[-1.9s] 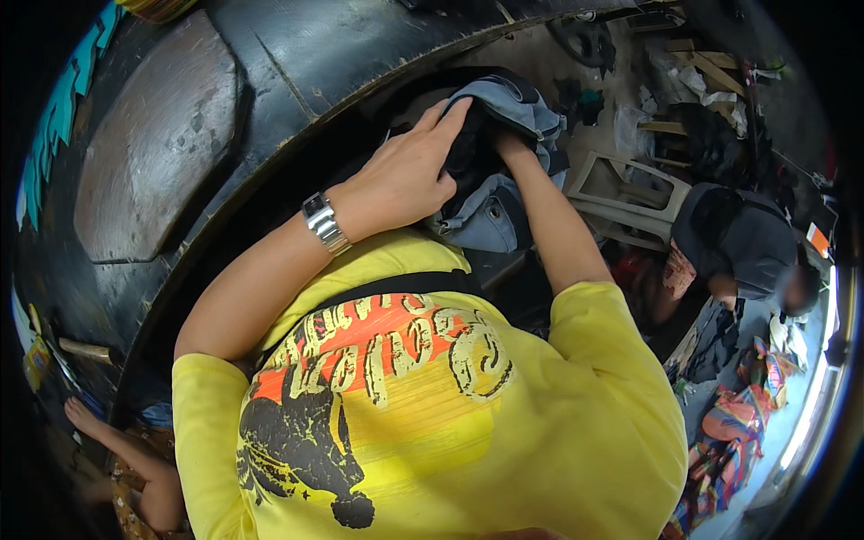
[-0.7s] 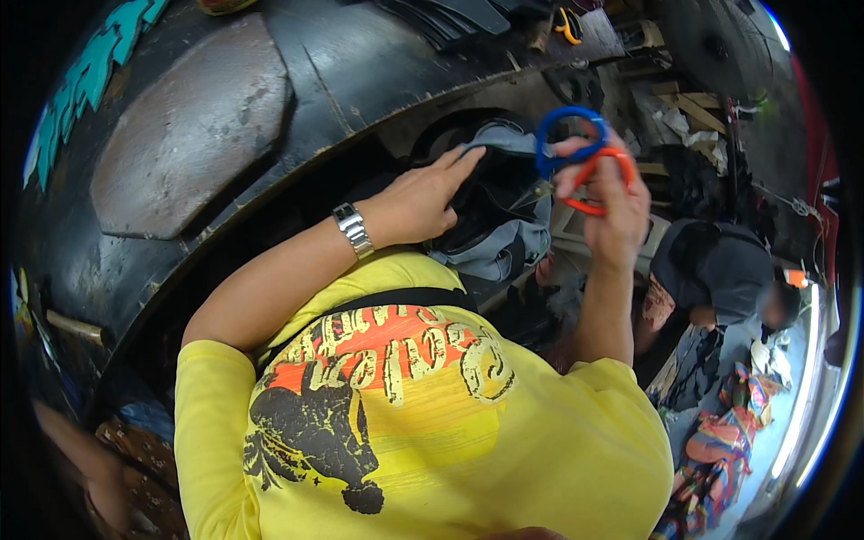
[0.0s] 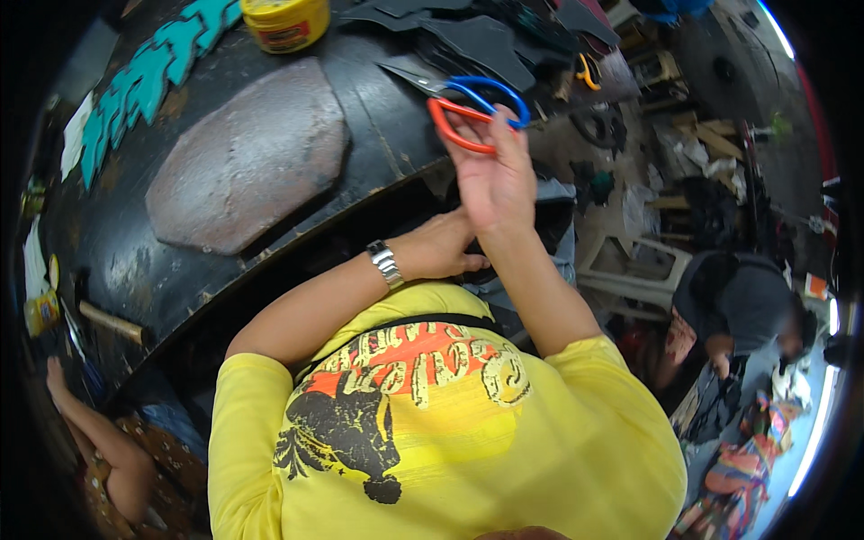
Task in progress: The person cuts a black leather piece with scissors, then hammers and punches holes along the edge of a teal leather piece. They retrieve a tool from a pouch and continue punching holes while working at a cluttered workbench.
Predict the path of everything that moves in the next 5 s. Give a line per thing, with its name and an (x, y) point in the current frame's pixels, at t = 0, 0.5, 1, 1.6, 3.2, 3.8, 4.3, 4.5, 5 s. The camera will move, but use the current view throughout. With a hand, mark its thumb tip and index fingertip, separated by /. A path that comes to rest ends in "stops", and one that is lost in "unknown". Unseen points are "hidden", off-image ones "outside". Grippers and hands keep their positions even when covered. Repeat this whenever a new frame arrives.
gray fabric bag: (543, 243) (517, 257) (506, 240) (556, 285) hidden hidden hidden hidden hidden
scissors with red and blue handles: (459, 104) (386, 118) stops
left hand: (477, 271)/(492, 233) (440, 267)/(495, 227) (432, 239)/(433, 219) (591, 296)/(581, 252) (221, 207)/(217, 186) (241, 198)/(235, 185) (245, 198)/(239, 189) (247, 199)/(242, 189) (224, 112)/(218, 81)
right hand: (502, 113)/(493, 109) (515, 162)/(500, 177) (558, 259)/(557, 240) (734, 243)/(674, 215) (604, 124)/(604, 123) (593, 110)/(588, 101) (583, 103)/(578, 99) (576, 110)/(574, 107) (633, 75)/(634, 70)

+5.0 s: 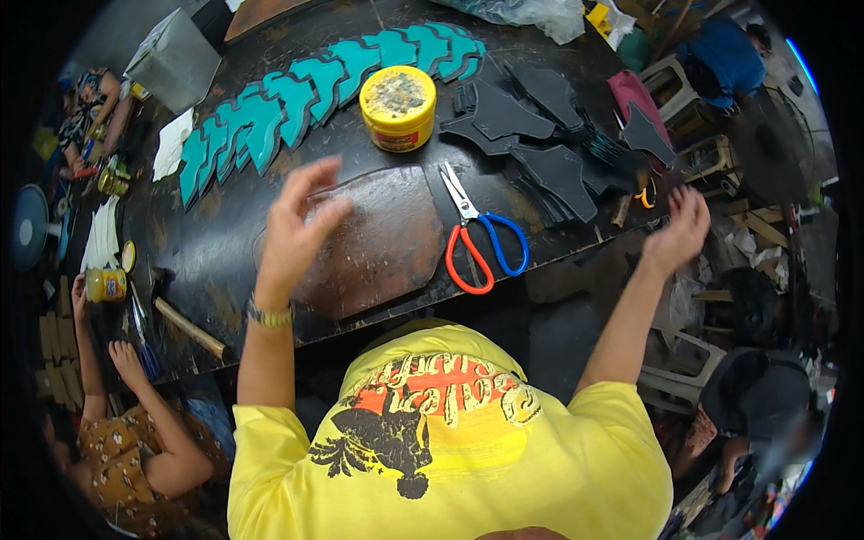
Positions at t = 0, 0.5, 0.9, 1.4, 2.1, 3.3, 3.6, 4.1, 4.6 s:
yellow lidded tub: (398, 108) (401, 113) (402, 112) (394, 99) (578, 53) (585, 67) stops
left hand: (342, 199)/(337, 166) (389, 64)/(394, 68) (384, 61)/(387, 62) (349, 123)/(358, 111) (375, 183)/(374, 163) (335, 141)/(333, 130) (231, 154)/(215, 145) (231, 179)/(200, 160) (237, 161)/(220, 143)
right hand: (682, 195)/(684, 190) (409, 71)/(412, 71) (394, 78)/(407, 56) (373, 124)/(387, 55) (560, 53)/(586, 22) (421, 37)/(438, 20) (397, 61)/(399, 34) (349, 217)/(325, 188) (282, 170)/(266, 142)

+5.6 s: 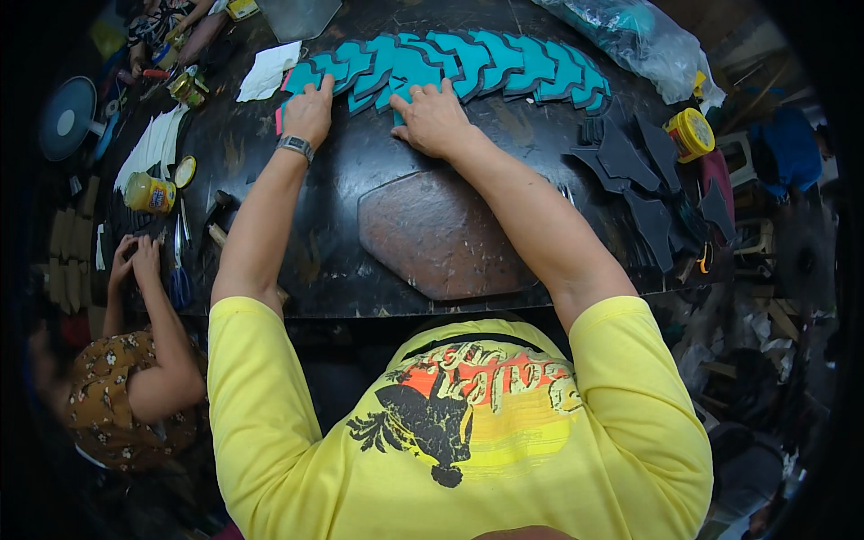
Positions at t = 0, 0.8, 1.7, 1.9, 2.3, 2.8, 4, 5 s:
bunch of teal leather pieces: (335, 73) (317, 68) (531, 103) (525, 108) stops
black leather piece with teal face: hidden (380, 72) (380, 72) (380, 72) (380, 72) (380, 72) (385, 71) (506, 168)
left hand: (319, 98)/(325, 79) (295, 109)/(285, 76) (493, 146)/(502, 116) (427, 111)/(428, 91) (374, 99)/(360, 76) (367, 86)/(361, 77) (369, 81)/(364, 77) (408, 110)/(416, 89)
right hand: (397, 132)/(393, 98) (407, 75)/(425, 59) (589, 90)/(588, 91) (578, 86)/(611, 76) (506, 192)/(502, 171) (492, 248)/(490, 227) (502, 280)/(502, 261) (509, 236)/(531, 161)

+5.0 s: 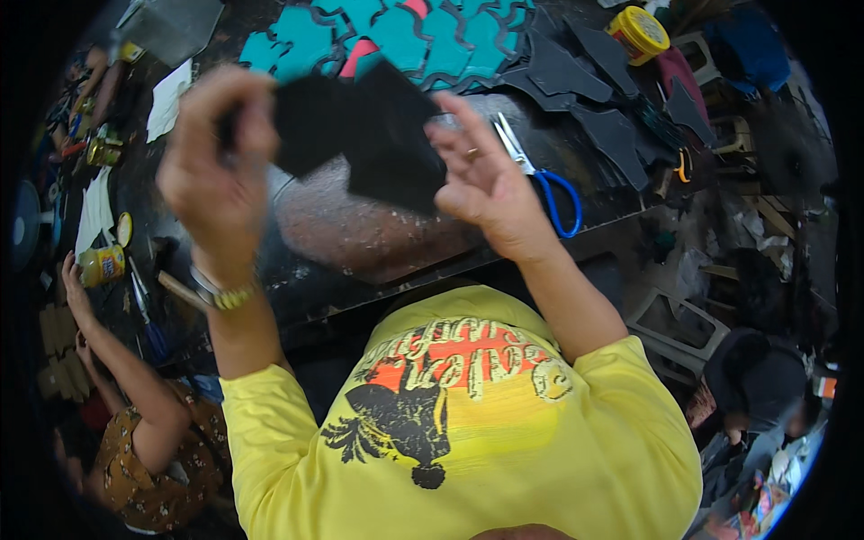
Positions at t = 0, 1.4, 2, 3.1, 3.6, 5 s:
scissors with red and blue handles: (533, 181) (543, 183) (544, 178) (544, 178) (545, 185) (504, 249)
black leather piece with teal face: (362, 132) (420, 173) (441, 184) (448, 202) (412, 177) (367, 159)
left hand: (262, 102)/(258, 77) (446, 195)/(453, 183) (464, 215)/(469, 209) (465, 231)/(466, 240) (457, 221)/(454, 199) (408, 168)/(418, 155)
right hand: (426, 199)/(439, 102) (539, 207)/(555, 164) (472, 161)/(464, 172) (452, 173)/(450, 172) (549, 208)/(555, 174) (500, 268)/(497, 264)

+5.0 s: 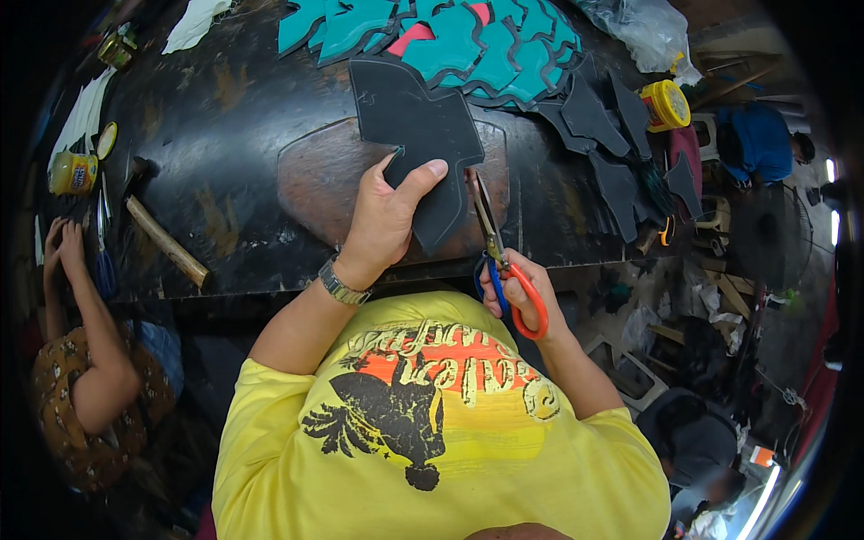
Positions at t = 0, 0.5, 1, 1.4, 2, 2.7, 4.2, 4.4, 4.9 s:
scissors with red and blue handles: (499, 265) (495, 266) (495, 267) (492, 265) (495, 239) (428, 260) (488, 276) stops
black leather piece with teal face: (421, 139) (415, 137) (419, 140) (417, 138) (440, 158) (412, 130) (416, 156) (415, 150) (416, 149)
left hand: (433, 162)/(443, 152) (429, 163)/(438, 155) (431, 170)/(442, 163) (431, 171)/(440, 163) (446, 172)/(466, 158) (421, 140)/(440, 140) (431, 183)/(443, 175) (430, 177)/(440, 168) (431, 173)/(444, 167)
right hand: (490, 281)/(484, 277) (504, 274)/(479, 279) (505, 277)/(479, 283) (504, 281)/(477, 282) (480, 254)/(504, 213) (454, 273)/(436, 242) (487, 292)/(473, 291) (489, 284)/(472, 286) (483, 283)/(470, 285)

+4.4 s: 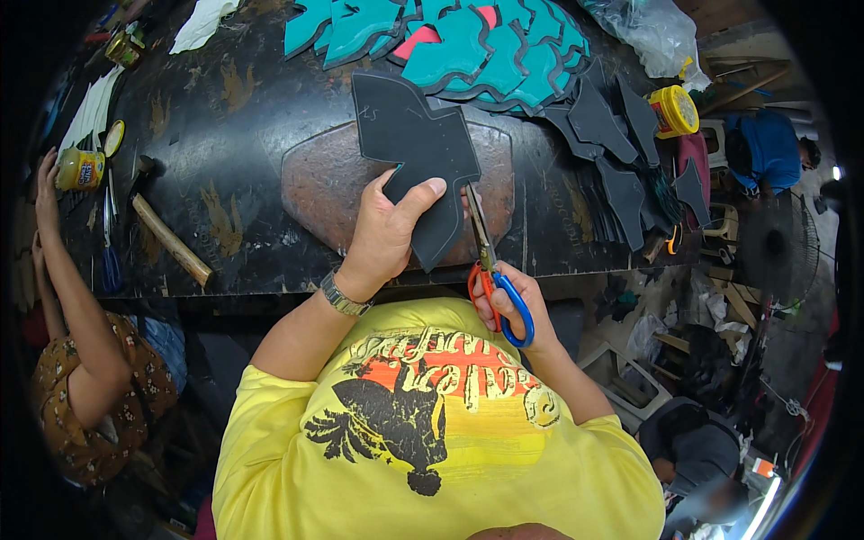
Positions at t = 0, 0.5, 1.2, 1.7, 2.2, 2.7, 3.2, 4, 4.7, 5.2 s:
scissors with red and blue handles: (491, 275) (490, 277) (487, 277) (487, 277) (487, 278) (490, 278) (487, 279) (487, 281) (586, 196) (576, 198)
black leather piece with teal face: (420, 154) (421, 153) (423, 148) (422, 147) (421, 147) (419, 147) (419, 147) (417, 150) (481, 248) (433, 180)
left hand: (434, 182)/(445, 172) (435, 178)/(449, 172) (432, 179)/(444, 171) (430, 180)/(442, 170) (430, 179)/(440, 168) (430, 175)/(439, 168) (430, 174)/(440, 166) (426, 170)/(436, 169) (436, 285)/(435, 264) (438, 205)/(446, 192)
right hand: (492, 291)/(475, 292) (486, 290)/(474, 291) (475, 292)/(476, 292) (473, 295)/(475, 294) (485, 290)/(475, 294) (483, 291)/(477, 294) (486, 294)/(474, 295) (493, 298)/(475, 297) (544, 220)/(552, 188) (522, 202)/(547, 181)

